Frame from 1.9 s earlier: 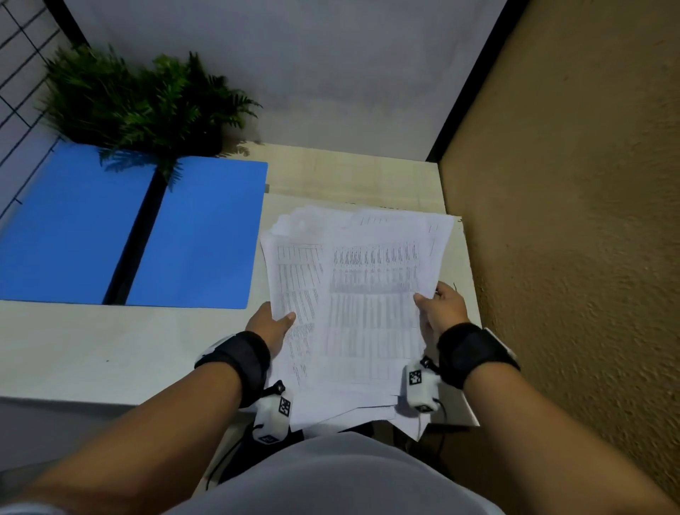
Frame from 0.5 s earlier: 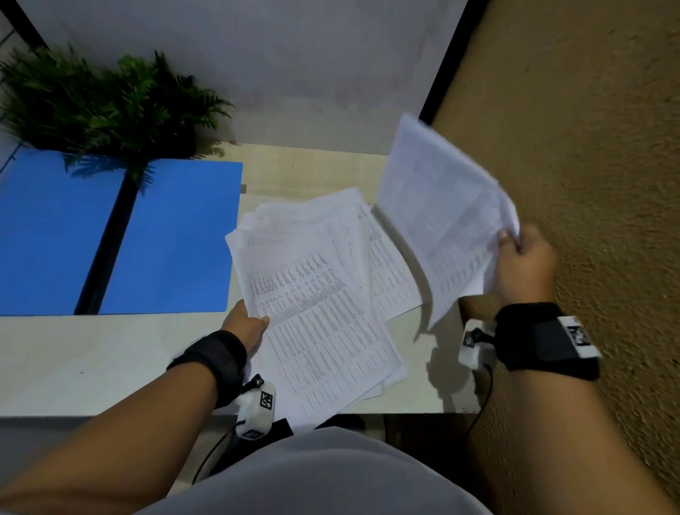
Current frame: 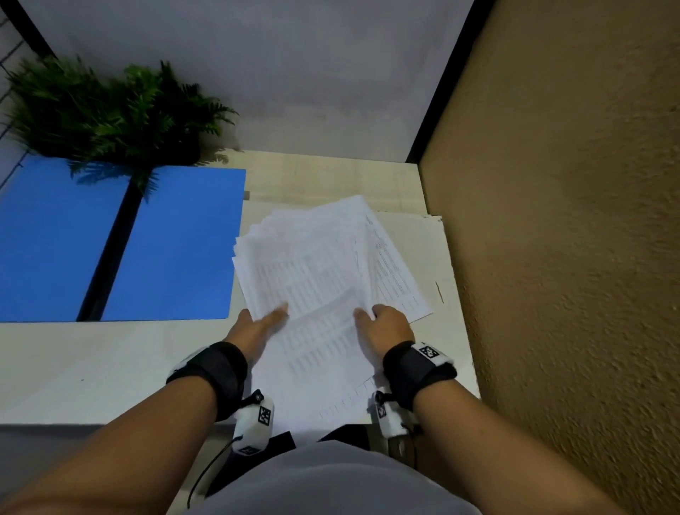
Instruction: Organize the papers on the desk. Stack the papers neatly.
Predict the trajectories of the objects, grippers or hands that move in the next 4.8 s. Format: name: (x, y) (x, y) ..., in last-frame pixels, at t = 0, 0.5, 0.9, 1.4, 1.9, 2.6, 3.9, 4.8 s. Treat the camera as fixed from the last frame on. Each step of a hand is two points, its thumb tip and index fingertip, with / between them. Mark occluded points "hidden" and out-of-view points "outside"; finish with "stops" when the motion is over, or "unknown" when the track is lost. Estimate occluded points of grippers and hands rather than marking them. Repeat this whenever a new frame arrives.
stack of white printed papers: (319, 310) (314, 307) (330, 310) (341, 305) (345, 312) (354, 196) (361, 234) (363, 236)
left hand: (286, 305)/(266, 306) (270, 327)/(266, 301) (289, 317)/(271, 312) (296, 312)/(281, 300) (291, 309)/(289, 314) (299, 230)/(279, 195) (321, 246)/(306, 203) (330, 227)/(313, 185)
right hand: (360, 305)/(364, 322) (399, 312)/(407, 293) (397, 365)/(393, 353) (360, 303)/(380, 300) (372, 324)/(378, 314) (389, 244)/(405, 220) (391, 251)/(419, 221) (500, 212)/(480, 207)

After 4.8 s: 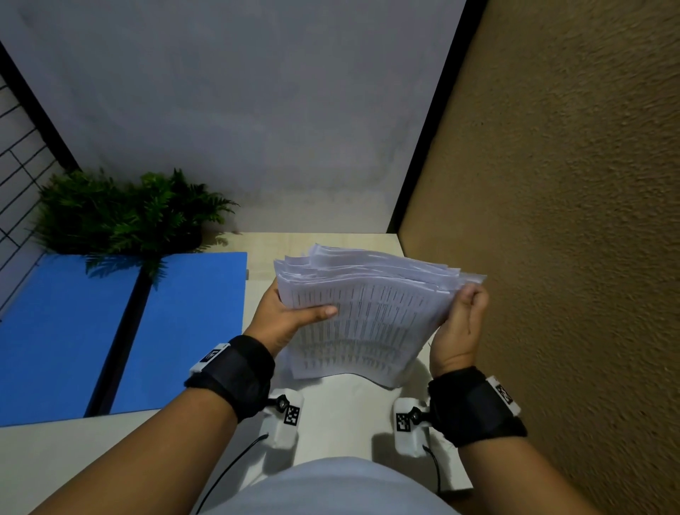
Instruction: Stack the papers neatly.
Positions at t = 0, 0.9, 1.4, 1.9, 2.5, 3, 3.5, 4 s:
left hand: (337, 309)/(318, 273) (342, 292)/(318, 258) (321, 261)/(310, 247) (295, 258)/(301, 255) (309, 261)/(311, 257) (345, 303)/(306, 254) (335, 308)/(331, 285) (332, 330)/(328, 309)
right hand: (471, 288)/(456, 283) (433, 270)/(437, 237) (424, 277)/(427, 258) (430, 270)/(426, 259) (418, 272)/(414, 261) (421, 277)/(425, 256) (393, 317)/(404, 297) (393, 343)/(397, 319)

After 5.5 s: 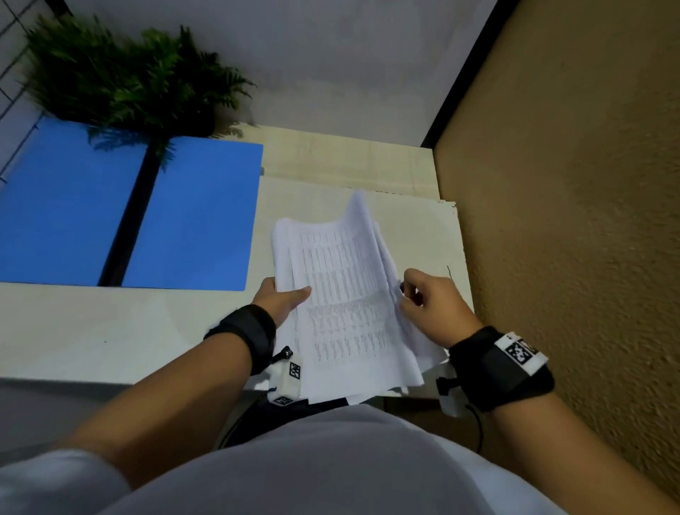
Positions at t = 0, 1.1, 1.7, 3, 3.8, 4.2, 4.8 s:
stack of white printed papers: (343, 306) (337, 307) (394, 194) (394, 213) (401, 210) (396, 205) (401, 203)
left hand: (311, 291)/(292, 284) (322, 277)/(303, 275) (356, 215)/(337, 189) (326, 122)/(330, 135) (375, 167)/(329, 114) (379, 196)/(330, 125) (388, 197)/(343, 146)
right hand: (409, 295)/(420, 299) (380, 319)/(394, 301) (424, 239)/(440, 217) (468, 186)/(467, 168) (483, 171)/(486, 159) (474, 169)/(476, 153) (472, 164)/(484, 150)

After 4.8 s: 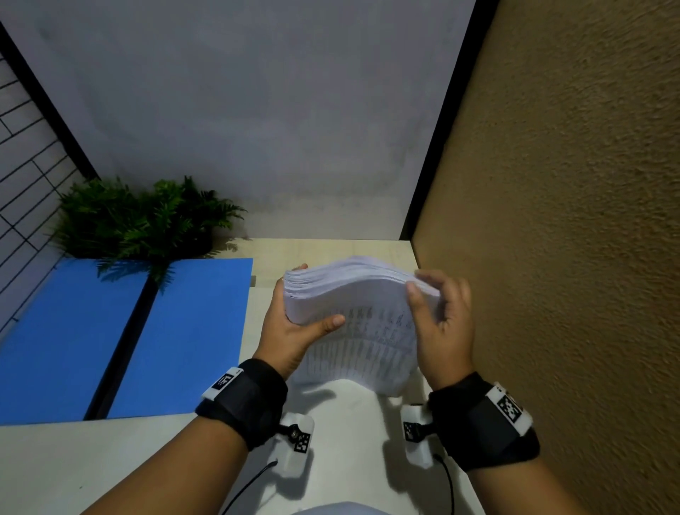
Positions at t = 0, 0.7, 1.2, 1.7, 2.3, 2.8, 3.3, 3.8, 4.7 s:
left hand: (346, 318)/(308, 270) (332, 313)/(318, 289) (333, 332)/(317, 297) (331, 332)/(319, 298) (332, 326)/(321, 298) (335, 308)/(304, 263) (336, 310)/(303, 266) (333, 313)/(314, 282) (333, 321)/(321, 303)
right hand: (411, 285)/(423, 268) (386, 319)/(400, 296) (446, 324)/(445, 316) (413, 323)/(440, 301) (372, 324)/(400, 293) (393, 293)/(456, 259) (401, 279)/(410, 268) (392, 277)/(405, 272) (374, 314)/(392, 295)

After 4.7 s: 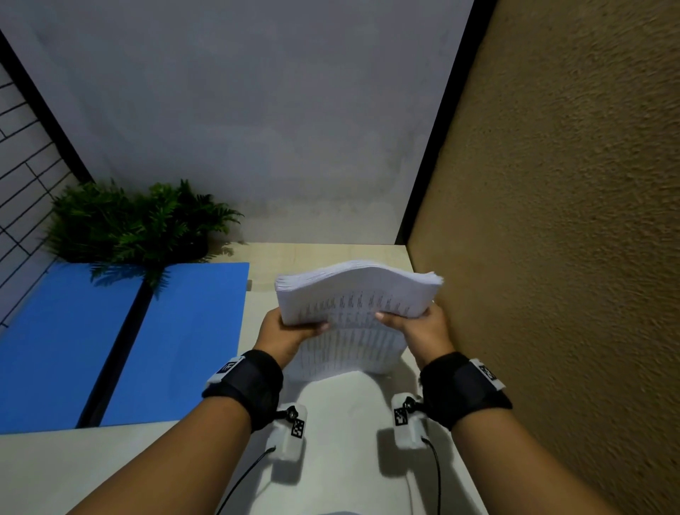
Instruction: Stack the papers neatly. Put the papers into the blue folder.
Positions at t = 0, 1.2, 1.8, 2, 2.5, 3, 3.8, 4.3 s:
stack of white printed papers: (353, 315) (340, 322) (335, 332) (337, 335) (337, 356) (338, 354) (310, 341) (297, 316)
left hand: (332, 324)/(319, 307) (309, 308)/(278, 241) (261, 329)/(255, 315) (278, 348)/(264, 324) (282, 356)/(269, 331) (280, 367)/(271, 339) (207, 347)/(196, 339) (99, 410)/(95, 406)
right hand: (373, 317)/(390, 299) (373, 326)/(373, 318) (403, 338)/(414, 312) (397, 341)/(413, 317) (409, 367)/(418, 340) (411, 365)/(422, 337) (356, 334)/(352, 327) (309, 343)/(318, 330)

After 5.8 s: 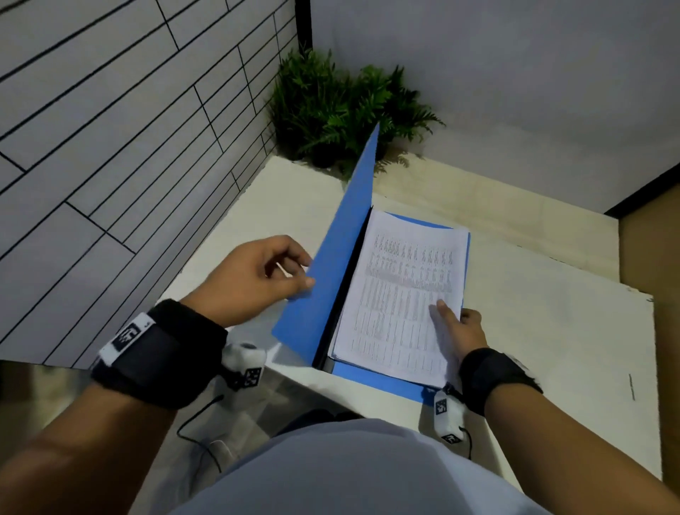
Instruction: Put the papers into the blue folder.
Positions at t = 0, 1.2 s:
blue folder with black spine: (351, 281) (289, 266)
left hand: (313, 279)/(309, 268) (255, 269)/(236, 246)
right hand: (437, 297)/(450, 311) (328, 298)/(326, 297)

